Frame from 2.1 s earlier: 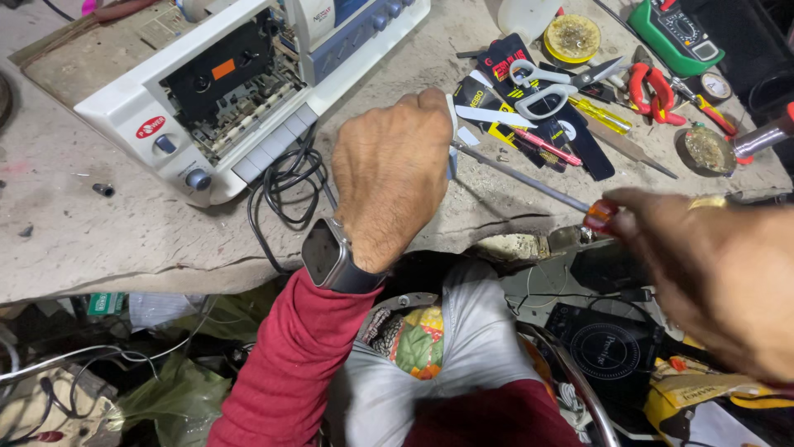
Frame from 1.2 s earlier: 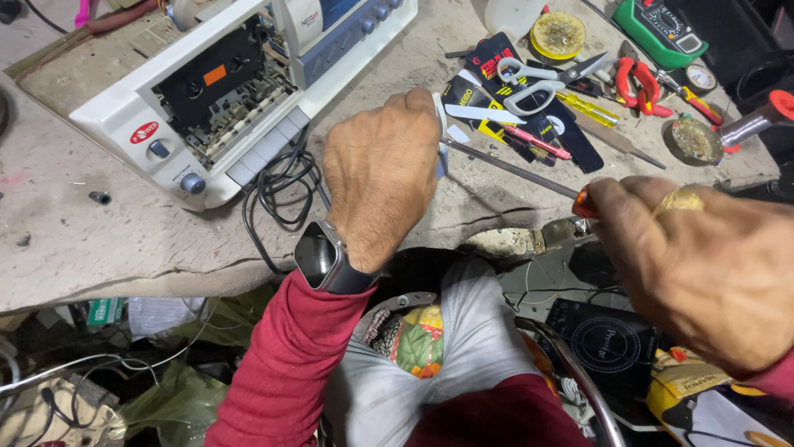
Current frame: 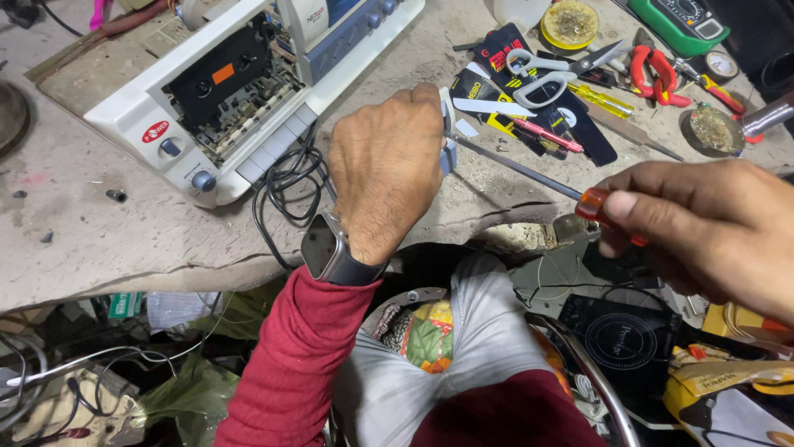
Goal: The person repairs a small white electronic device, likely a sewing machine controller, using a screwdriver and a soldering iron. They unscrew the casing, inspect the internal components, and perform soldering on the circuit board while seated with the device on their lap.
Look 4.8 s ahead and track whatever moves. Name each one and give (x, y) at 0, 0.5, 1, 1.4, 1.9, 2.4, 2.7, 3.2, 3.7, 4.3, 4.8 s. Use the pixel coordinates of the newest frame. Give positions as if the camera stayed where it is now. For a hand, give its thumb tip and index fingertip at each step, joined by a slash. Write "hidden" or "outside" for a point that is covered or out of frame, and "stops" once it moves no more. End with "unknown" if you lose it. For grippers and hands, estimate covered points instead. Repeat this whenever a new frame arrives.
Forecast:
red-handled screwdriver: (588, 202) (582, 192) (587, 185) (583, 188) (587, 186) (579, 188) (582, 185) (577, 175) (575, 177) (575, 177) (581, 179)
white and blue cassette door with MP3 module: (447, 134) (433, 140) (434, 146) (436, 141) (435, 143) (431, 143) (428, 143) (413, 151) (416, 154) (414, 150) (411, 150)
left hand: (424, 136)/(418, 115) (410, 140)/(409, 111) (416, 140)/(412, 107) (416, 143)/(410, 115) (422, 147)/(411, 115) (419, 145)/(408, 113) (410, 146)/(408, 112) (415, 127)/(390, 123) (387, 170)/(386, 109) (384, 177)/(384, 106) (379, 181)/(381, 107)
right hand: (605, 213)/(616, 209) (601, 217)/(606, 185) (615, 197)/(610, 189) (613, 212)/(612, 191) (603, 195)/(593, 195) (602, 192)/(605, 184) (619, 225)/(603, 157) (637, 221)/(624, 172) (631, 226)/(606, 165) (626, 215)/(600, 155) (607, 213)/(606, 156)

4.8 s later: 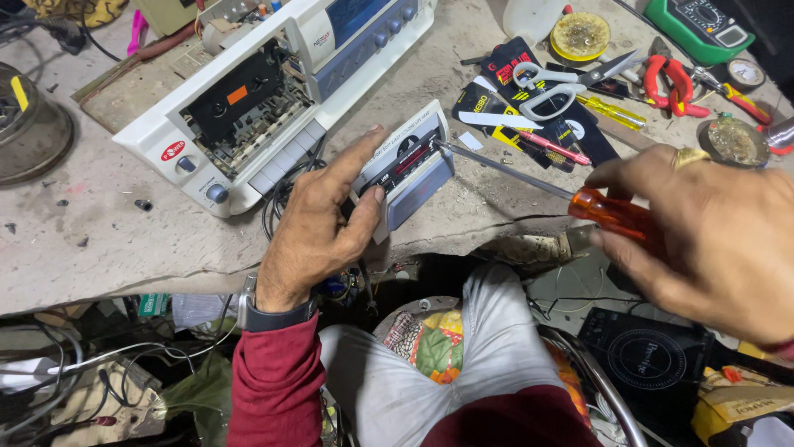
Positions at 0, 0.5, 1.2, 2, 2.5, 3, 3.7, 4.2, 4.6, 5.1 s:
red-handled screwdriver: (581, 201) (582, 199) (611, 179) (628, 108) stops
left hand: (376, 196)/(380, 128) (376, 197)/(381, 130) (375, 191)/(378, 129) (379, 172)/(374, 122) (378, 168)/(351, 115) (368, 182)/(353, 134) (367, 184)/(350, 135) (368, 182)/(350, 133) (366, 178)/(358, 137) (369, 180)/(361, 138)
right hand: (600, 237)/(603, 180) (600, 220)/(614, 173) (647, 214)/(633, 147) (623, 126)/(634, 100) (457, 136)/(440, 97) (456, 135)/(442, 99) (473, 144)/(461, 121) (461, 151)/(448, 115) (474, 155)/(447, 114) (455, 155)/(446, 118)

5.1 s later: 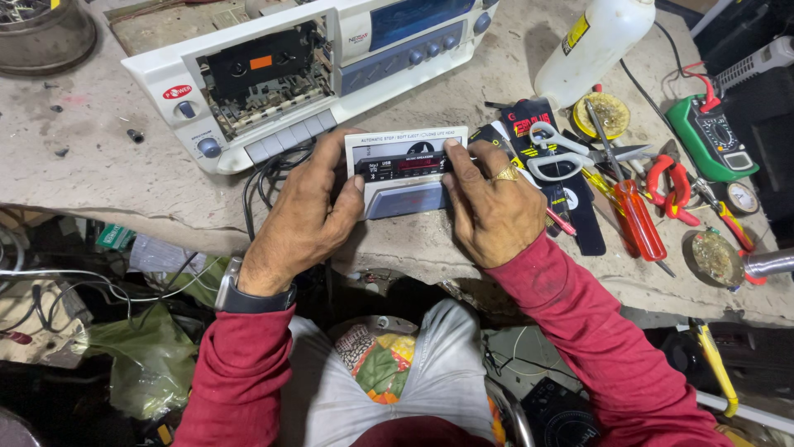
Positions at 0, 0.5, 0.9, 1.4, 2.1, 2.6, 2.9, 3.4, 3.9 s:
white and blue cassette door with MP3 module: (404, 171) (405, 170) (400, 159) (404, 160) (371, 165) (387, 164) (402, 164) (406, 162) (398, 155)
left hand: (360, 177)/(363, 136) (358, 178)/(359, 130) (353, 161)/(344, 107) (350, 160)/(352, 112) (353, 167)/(348, 114) (352, 164)/(347, 113) (352, 149)/(354, 123) (355, 134)/(354, 126) (344, 135)/(346, 120)
right hand: (448, 179)/(448, 141) (476, 152)/(486, 120) (459, 136)/(446, 119) (459, 142)/(460, 119) (368, 136)/(371, 118) (395, 121)/(389, 108) (451, 133)/(449, 111) (453, 145)/(452, 119) (469, 153)/(469, 115)

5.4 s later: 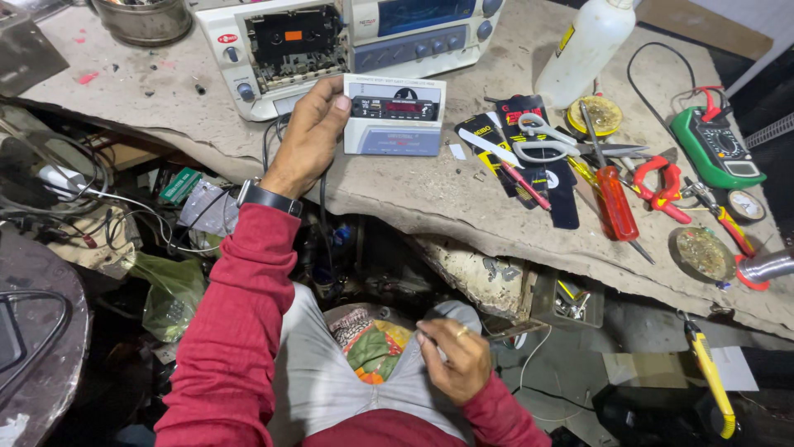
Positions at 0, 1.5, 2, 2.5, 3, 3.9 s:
white and blue cassette door with MP3 module: (393, 115) (408, 139) (398, 136) (375, 136) stops
left hand: (348, 99)/(360, 80) (366, 145)/(350, 72) (360, 138)/(348, 80) (337, 134)/(321, 86) (344, 142)/(328, 89) (348, 125)/(325, 92)
right hand: (423, 335)/(424, 322) (437, 337)/(443, 361) (425, 349)/(438, 356) (538, 273)/(546, 270) (609, 247)/(619, 249) (548, 187)/(553, 184)

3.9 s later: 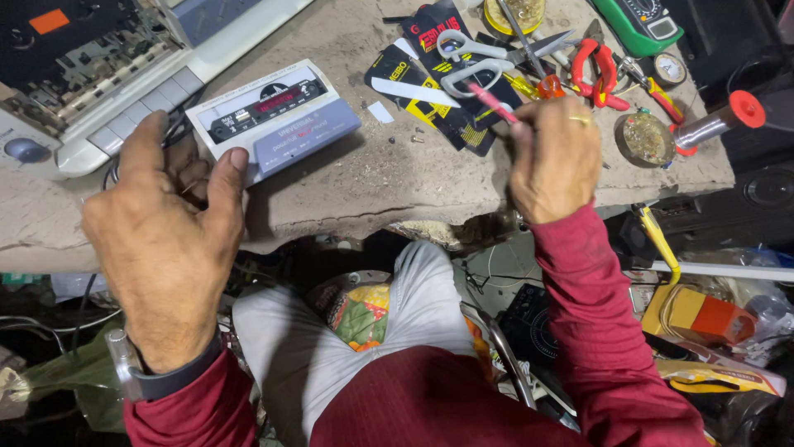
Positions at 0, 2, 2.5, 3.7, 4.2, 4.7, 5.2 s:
white and blue cassette door with MP3 module: (273, 120) hidden hidden (259, 158) stops
pink craft knife: (496, 107) (334, 252) (338, 230) (351, 216) hidden hidden hidden
small green lighter: hidden hidden (392, 202) (381, 182) (371, 192) stops
left hand: (235, 151)/(162, 111) (315, 275)/(314, 283) (325, 249)/(322, 252) (345, 232)/(340, 235) (345, 240)/(342, 251) stops
right hand: (521, 125)/(526, 121) (404, 162)/(407, 179) (403, 188)/(392, 215) (403, 155)/(378, 181) (392, 143)/(364, 155) (381, 142)/(371, 169) (388, 139)/(366, 156)

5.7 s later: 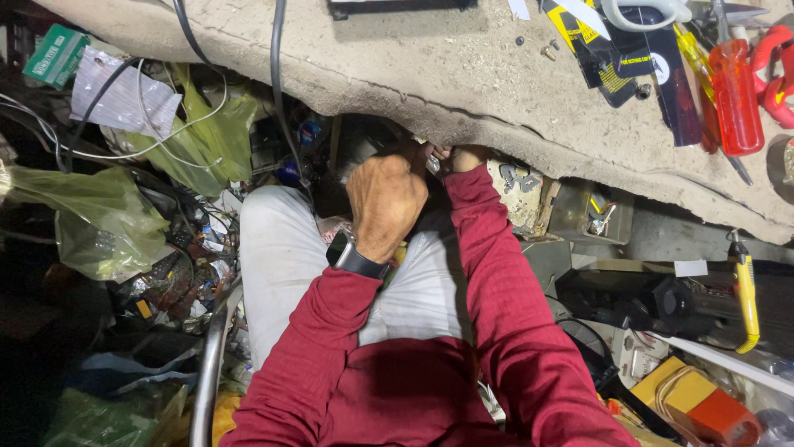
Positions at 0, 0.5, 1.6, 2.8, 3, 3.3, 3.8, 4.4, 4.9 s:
right hand: (467, 116)/(438, 131) (479, 117)/(445, 129) (478, 117)/(447, 126) (479, 117)/(452, 141) (478, 118)/(451, 140) (474, 116)/(450, 141) (476, 117)/(447, 135) (475, 115)/(445, 123) (478, 114)/(449, 130)

